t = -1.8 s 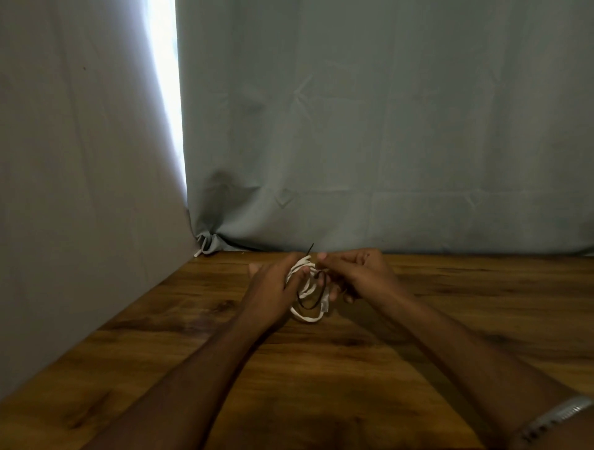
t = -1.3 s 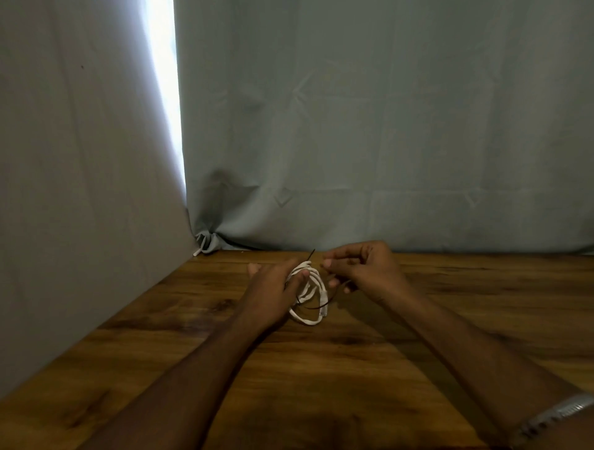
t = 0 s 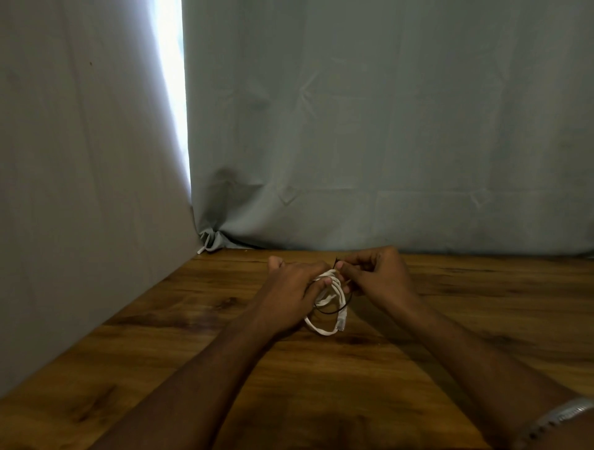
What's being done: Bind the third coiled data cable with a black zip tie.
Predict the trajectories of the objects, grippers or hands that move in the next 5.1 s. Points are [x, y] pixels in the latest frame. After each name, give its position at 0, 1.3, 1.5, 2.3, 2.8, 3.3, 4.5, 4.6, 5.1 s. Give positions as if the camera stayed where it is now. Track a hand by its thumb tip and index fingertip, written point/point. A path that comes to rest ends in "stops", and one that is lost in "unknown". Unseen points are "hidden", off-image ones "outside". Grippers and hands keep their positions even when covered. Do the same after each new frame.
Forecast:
black zip tie: [343, 299] [342, 299] [338, 292] [337, 285] [348, 268] [339, 279] [334, 269] [333, 269] [336, 257]
left hand: [328, 273]/[329, 281] [325, 271]/[327, 279] [325, 271]/[328, 276] [335, 270]/[343, 260] [343, 272]/[347, 241] [335, 268]/[341, 252] [332, 269]/[338, 256] [330, 268]/[337, 256] [328, 267]/[338, 271]
right hand: [341, 264]/[336, 264] [342, 264]/[341, 266] [337, 262]/[336, 270] [336, 260]/[340, 264] [353, 241]/[353, 251] [341, 256]/[344, 263] [332, 257]/[333, 261] [331, 256]/[330, 260] [349, 229]/[352, 234]

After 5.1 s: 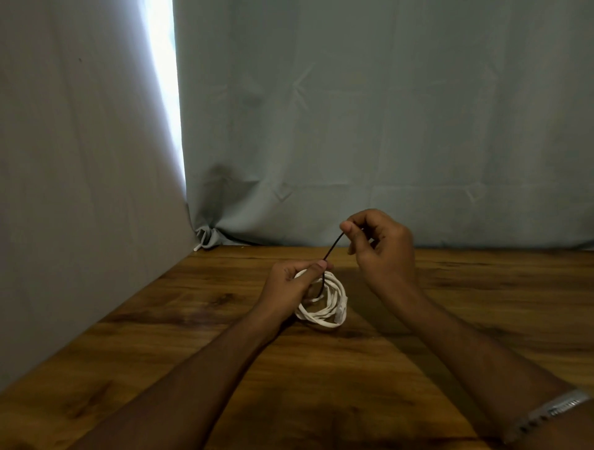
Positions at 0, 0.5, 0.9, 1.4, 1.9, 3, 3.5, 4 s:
coiled white data cable: [322, 298] [323, 299] [325, 296] [338, 290] [340, 295] [345, 295] [342, 296] [330, 288]
black zip tie: [329, 252] [351, 235] [327, 263] [348, 238] [356, 241] [350, 238] [352, 230] [323, 249]
left hand: [322, 263]/[332, 266] [324, 263]/[333, 265] [324, 259]/[334, 265] [350, 276]/[340, 247] [338, 262]/[345, 267] [344, 267]/[350, 264] [345, 272]/[350, 250] [321, 257]/[321, 257]
right hand: [342, 224]/[345, 229] [359, 216]/[358, 226] [322, 252]/[325, 256] [345, 231]/[349, 245] [343, 237]/[348, 251] [347, 228]/[350, 245] [335, 237]/[342, 257] [326, 267]/[323, 247]

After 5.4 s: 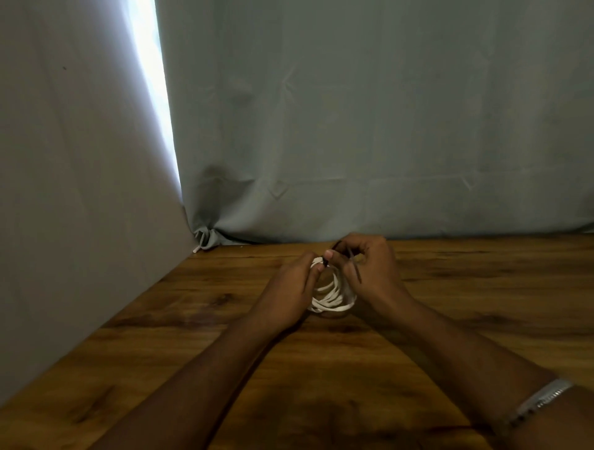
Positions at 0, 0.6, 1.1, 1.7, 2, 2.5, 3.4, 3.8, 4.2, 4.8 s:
coiled white data cable: [329, 289] [322, 292] [335, 292] [332, 300] [327, 289] [331, 292] [332, 282] [308, 274] [302, 272] [312, 284]
black zip tie: [338, 246] [331, 246] [344, 239] [334, 239] [328, 236] [322, 243] [328, 256] [302, 249] [302, 256] [317, 245]
left hand: [322, 264]/[326, 268] [319, 269]/[318, 274] [333, 269]/[331, 275] [330, 275]/[333, 273] [323, 267]/[326, 260] [328, 271]/[331, 263] [324, 260]/[323, 255] [302, 251]/[310, 251] [303, 252]/[314, 254] [305, 256]/[318, 261]
right hand: [325, 254]/[329, 260] [320, 253]/[324, 265] [332, 253]/[338, 265] [319, 259]/[320, 267] [318, 253]/[320, 259] [318, 259]/[316, 264] [324, 245]/[312, 265] [315, 264]/[319, 260] [312, 260]/[307, 256] [312, 256]/[312, 260]

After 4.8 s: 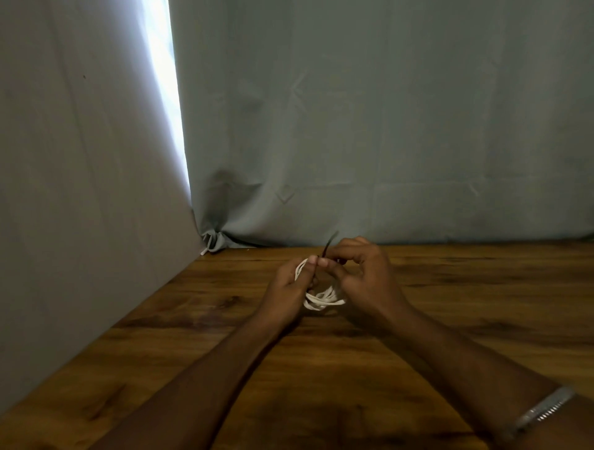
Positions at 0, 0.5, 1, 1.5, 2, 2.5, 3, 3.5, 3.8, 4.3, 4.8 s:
coiled white data cable: [319, 288] [320, 290] [328, 293] [335, 294] [335, 290] [336, 302] [338, 295] [340, 295] [338, 292] [346, 291] [343, 290]
black zip tie: [326, 250] [327, 248] [330, 240] [336, 244] [341, 240] [331, 252] [335, 255] [335, 249] [331, 252] [345, 269] [339, 262]
left hand: [313, 260]/[325, 265] [316, 263]/[322, 267] [329, 268]/[332, 258] [333, 271]/[335, 263] [335, 270]/[340, 274] [335, 281]/[338, 287] [332, 273]/[334, 275] [336, 273]/[338, 275] [333, 271]/[336, 269] [340, 274]/[344, 257] [340, 269]/[350, 268]
right hand: [321, 260]/[320, 264] [321, 263]/[321, 268] [328, 250]/[324, 257] [336, 247]/[333, 257] [342, 239]/[340, 246] [330, 253]/[331, 260] [331, 255]/[326, 261] [330, 250]/[333, 261] [325, 260]/[324, 265] [339, 278]/[330, 279] [344, 278]/[320, 281]

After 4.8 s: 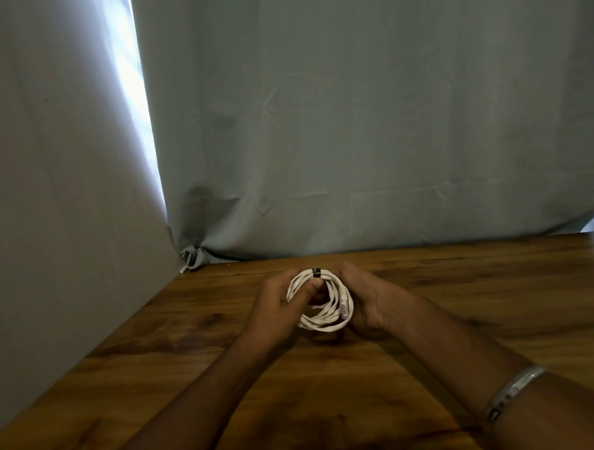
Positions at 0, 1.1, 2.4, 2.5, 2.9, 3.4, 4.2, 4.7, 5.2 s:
coiled white data cable: [321, 301] [287, 298] [290, 287] [292, 288] [294, 294] [295, 299] stops
black zip tie: [316, 273] [291, 283] [294, 262] [295, 264] [300, 273] [302, 280] stops
left hand: [316, 279]/[326, 278] [292, 276]/[300, 281] [288, 271]/[291, 265] [290, 273]/[293, 264] [293, 277]/[297, 265] [298, 285]/[305, 275] [301, 288]/[306, 280] stops
right hand: [322, 288]/[299, 293] [298, 287]/[294, 289] [299, 258]/[298, 250] [300, 257]/[296, 253] [310, 272]/[304, 271] [311, 280]/[305, 278] [308, 280]/[304, 281] [306, 278]/[306, 249] [311, 280]/[308, 250]

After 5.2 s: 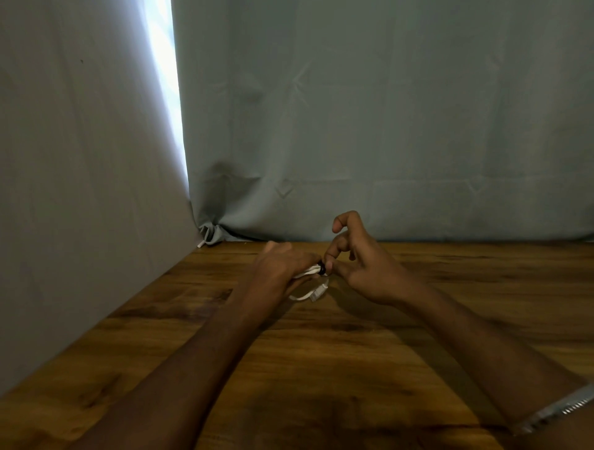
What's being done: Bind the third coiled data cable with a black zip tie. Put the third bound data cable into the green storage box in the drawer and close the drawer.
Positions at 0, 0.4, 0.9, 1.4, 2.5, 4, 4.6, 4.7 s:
coiled white data cable: [309, 282] [310, 281] [310, 280] [312, 279] [308, 274] [316, 277] [402, 304] [525, 341]
black zip tie: [322, 267] [320, 263] [318, 261] [319, 259] [318, 258] [314, 254] [394, 268] [508, 295]
left hand: [319, 271]/[324, 265] [317, 267]/[323, 255] [317, 264]/[322, 254] [317, 264]/[320, 254] [316, 266]/[315, 255] [301, 268]/[300, 265] [390, 297]/[389, 294] [486, 323]/[478, 329]
right hand: [332, 264]/[331, 233] [324, 257]/[331, 242] [325, 256]/[325, 260] [323, 253]/[324, 244] [324, 254]/[336, 234] [325, 265]/[328, 259] [449, 296]/[446, 283] [583, 326]/[568, 308]

